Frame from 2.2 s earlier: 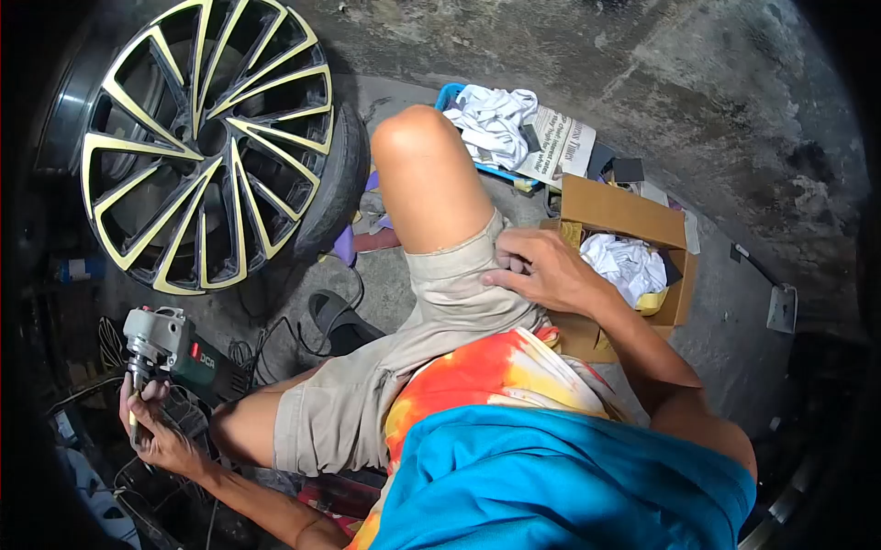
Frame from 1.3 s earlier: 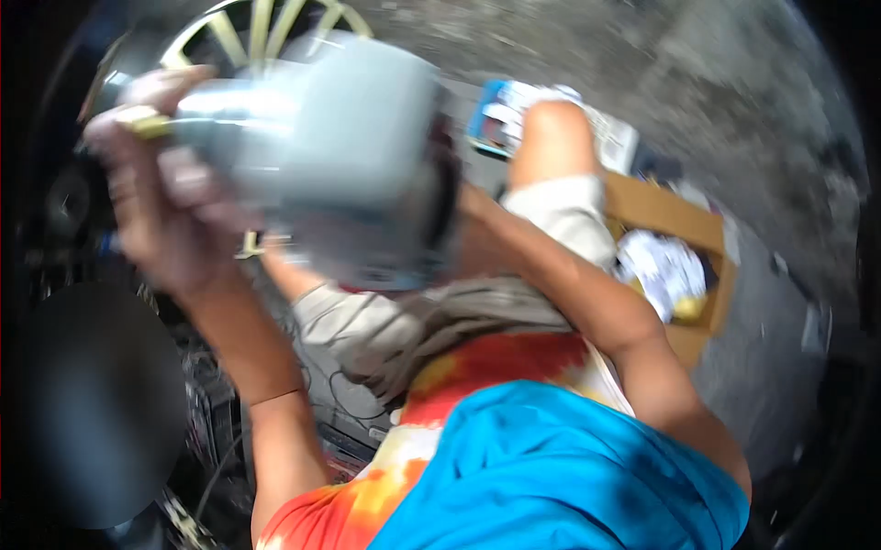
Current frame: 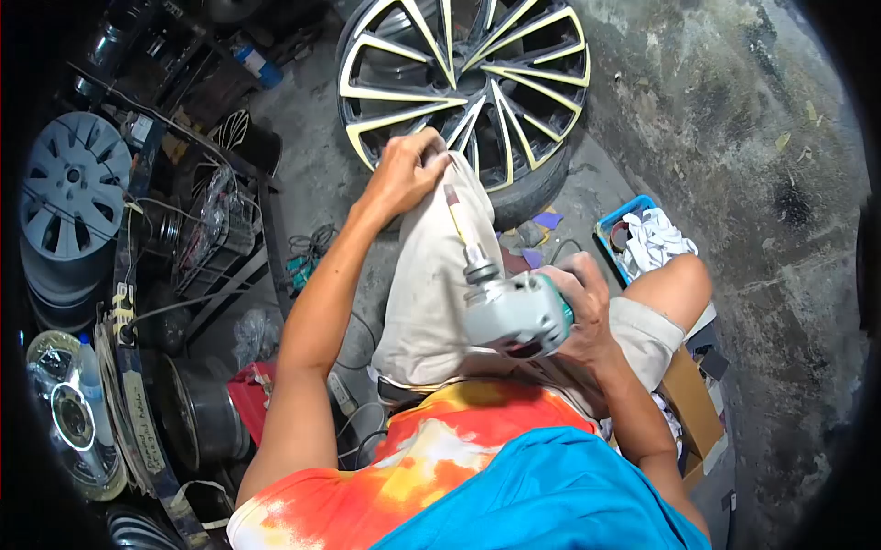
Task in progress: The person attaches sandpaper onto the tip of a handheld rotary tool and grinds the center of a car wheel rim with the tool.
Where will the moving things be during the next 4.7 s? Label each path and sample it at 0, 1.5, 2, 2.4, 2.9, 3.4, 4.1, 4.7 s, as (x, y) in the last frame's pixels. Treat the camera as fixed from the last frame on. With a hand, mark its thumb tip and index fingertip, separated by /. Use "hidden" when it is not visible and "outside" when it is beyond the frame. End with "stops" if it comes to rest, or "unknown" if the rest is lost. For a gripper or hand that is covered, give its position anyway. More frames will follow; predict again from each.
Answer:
teal and gray angle grinder: (534, 313) (573, 186) (540, 181) (490, 235) (486, 240) (520, 247) (523, 272) (477, 271)
left hand: (449, 158)/(439, 151) (506, 90)/(516, 82) (491, 78)/(500, 69) (369, 214)/(375, 201) (397, 225)/(396, 204) (433, 210)/(422, 191) (414, 207)/(417, 197) (353, 228)/(361, 219)
right hand: (529, 319)/(539, 272) (576, 157)/(554, 178) (536, 171)/(524, 180) (463, 254)/(475, 224) (462, 285)/(495, 240) (597, 309)/(604, 292) (634, 398)/(630, 397) (619, 400)/(627, 402)

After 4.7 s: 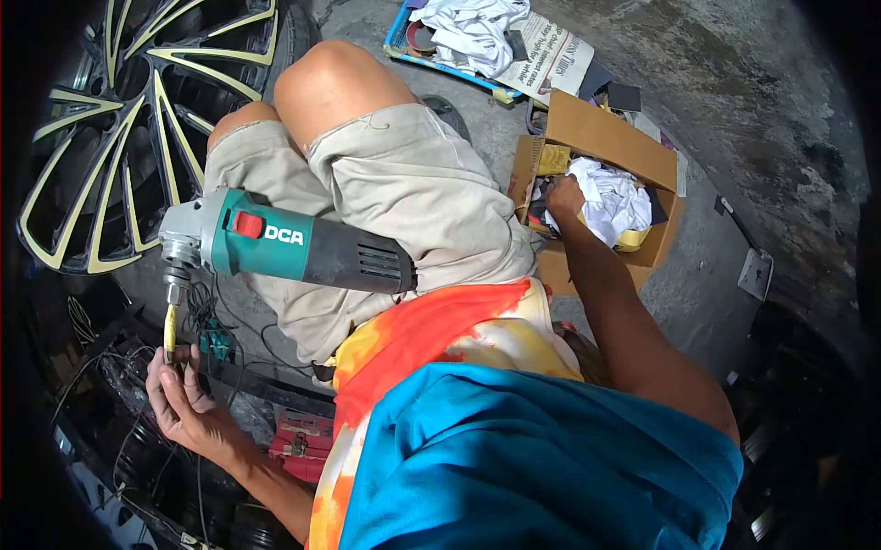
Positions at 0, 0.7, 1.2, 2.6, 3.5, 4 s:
teal and gray angle grinder: (282, 245) (282, 239) (196, 292) (178, 254) (174, 276) (127, 281)
flat gray cutter blade: hidden (600, 212) (439, 137) (147, 340) (130, 378) (127, 276)
left hand: (162, 373)/(160, 347) (149, 369)/(149, 337) (161, 371)/(158, 363) (180, 282)/(156, 263) (177, 328)/(155, 272) (179, 352)/(142, 335)
right hand: (548, 187)/(558, 183) (601, 220)/(594, 215) (469, 199)/(461, 156) (184, 373)/(154, 325) (150, 401)/(139, 359) (158, 309)/(161, 290)

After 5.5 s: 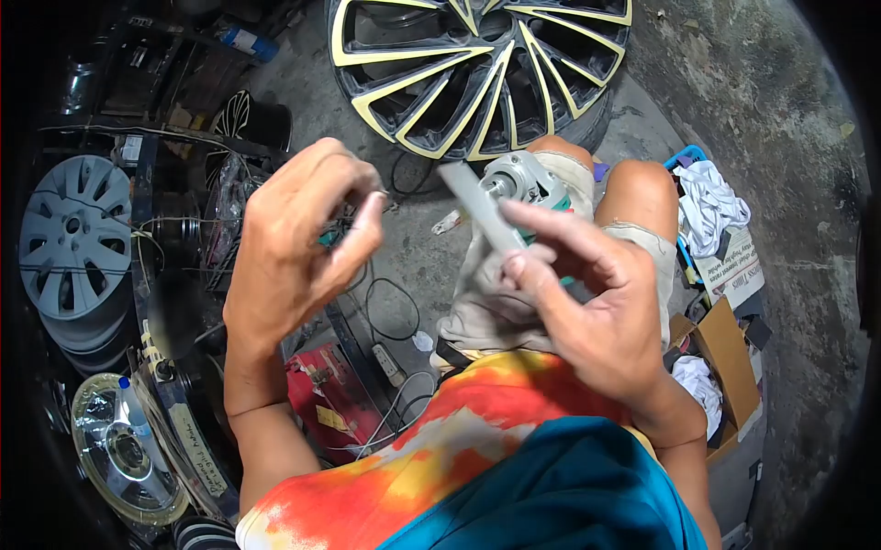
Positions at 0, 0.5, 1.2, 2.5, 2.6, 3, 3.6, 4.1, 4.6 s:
teal and gray angle grinder: (544, 199) (589, 248) (565, 257) (783, 50) (772, 67) (795, 121) (757, 79) (675, 79) (602, 53)
flat gray cutter blade: (483, 212) (730, 284) hidden hidden hidden hidden hidden hidden hidden
left hand: (372, 207)/(362, 191) (449, 241)/(456, 190) (561, 210)/(586, 187) (336, 267)/(347, 265) (395, 283)/(400, 283) (461, 207)/(459, 196) (402, 255)/(402, 264) (329, 158)/(337, 171) (602, 31)/(608, 48)
right hand: (517, 263)/(512, 215) (736, 286)/(740, 277) (688, 282)/(691, 246) unknown

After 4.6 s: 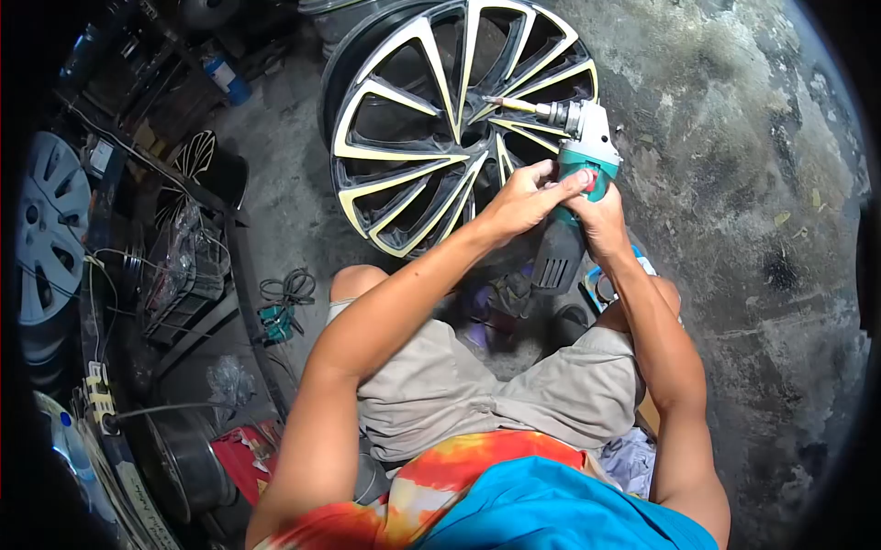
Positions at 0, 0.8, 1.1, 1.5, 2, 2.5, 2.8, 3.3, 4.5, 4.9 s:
teal and gray angle grinder: (578, 190) (540, 186) (538, 187) (528, 195) (531, 197) (529, 197) (530, 199) (532, 195) (521, 202) (520, 205)
left hand: (587, 177)/(583, 185) (563, 202)/(553, 192) (557, 203)/(547, 195) (545, 215)/(535, 204) (549, 215)/(539, 203) (546, 221)/(536, 204) (548, 218)/(538, 204) (549, 218)/(541, 199) (539, 225)/(522, 214) (538, 228)/(522, 216)
right hand: (560, 190)/(564, 174) (518, 199)/(544, 176) (518, 205)/(547, 180) (506, 214)/(533, 188) (508, 212)/(537, 189) (506, 213)/(537, 191) (507, 214)/(537, 192) (509, 208)/(536, 190) (500, 218)/(517, 203) (500, 219)/(509, 210)

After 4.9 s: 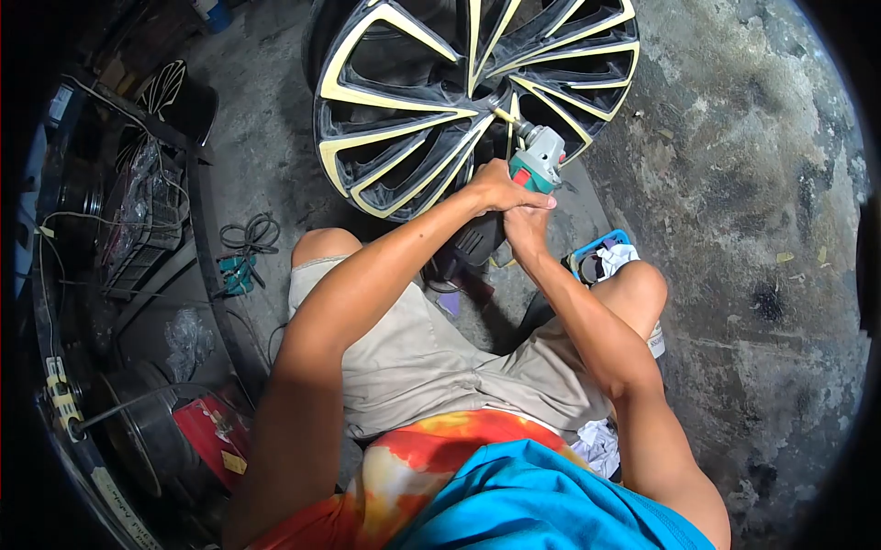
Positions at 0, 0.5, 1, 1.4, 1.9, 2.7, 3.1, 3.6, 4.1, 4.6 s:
teal and gray angle grinder: (527, 176) (529, 175) (526, 173) (526, 175) (534, 173) (538, 163) (540, 167) (556, 152) (551, 158) (546, 159)
left hand: (546, 208)/(525, 188) (549, 205)/(529, 187) (551, 204)/(529, 191) (551, 206)/(533, 190) (554, 202)/(542, 188) (561, 186)/(551, 175) (560, 193)/(545, 181) (576, 182)/(561, 161) stops
right hand: (502, 188)/(513, 179) (500, 188)/(521, 176) (501, 186)/(524, 171) (500, 187)/(525, 172) (507, 186)/(535, 170) (518, 178)/(551, 159) (511, 176)/(546, 160) (530, 159)/(577, 138) (528, 166)/(576, 143) (522, 169)/(570, 143)

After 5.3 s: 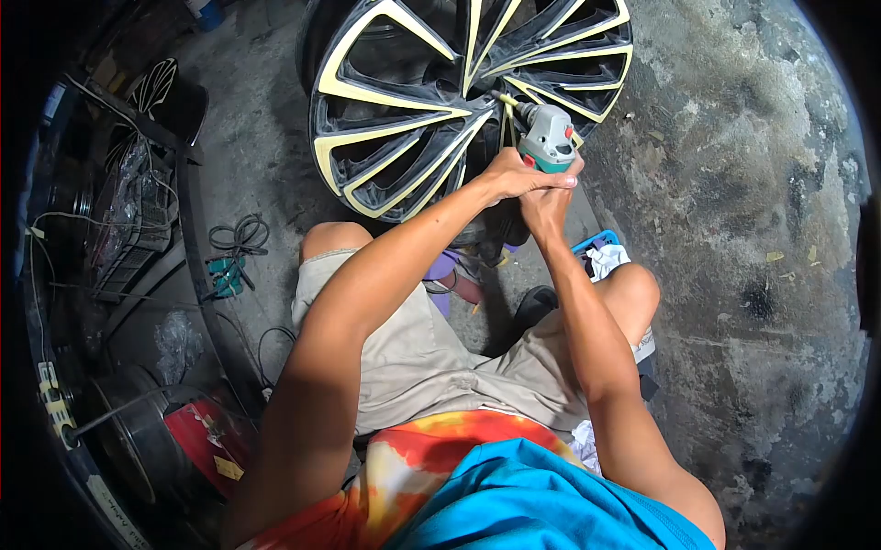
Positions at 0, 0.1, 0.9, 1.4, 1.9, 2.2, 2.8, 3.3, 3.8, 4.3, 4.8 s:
teal and gray angle grinder: (544, 158) (546, 157) (535, 167) (535, 168) (539, 160) (538, 160) (527, 168) (517, 177) stops
left hand: (569, 185)/(545, 171) (571, 185)/(548, 170) (560, 197)/(531, 182) (558, 197)/(538, 172) (562, 190)/(547, 169) (565, 185)/(555, 161) (556, 193)/(533, 177) (540, 205)/(502, 188) (542, 204)/(512, 189) (538, 204)/(514, 190) (546, 202)/(524, 190)
right hand: (521, 166)/(565, 146) (522, 163)/(568, 143) (511, 174)/(549, 165) (509, 175)/(553, 157) (510, 169)/(563, 147) (513, 171)/(564, 146) (507, 173)/(548, 161) (492, 183)/(521, 171) (497, 183)/(529, 173) stops

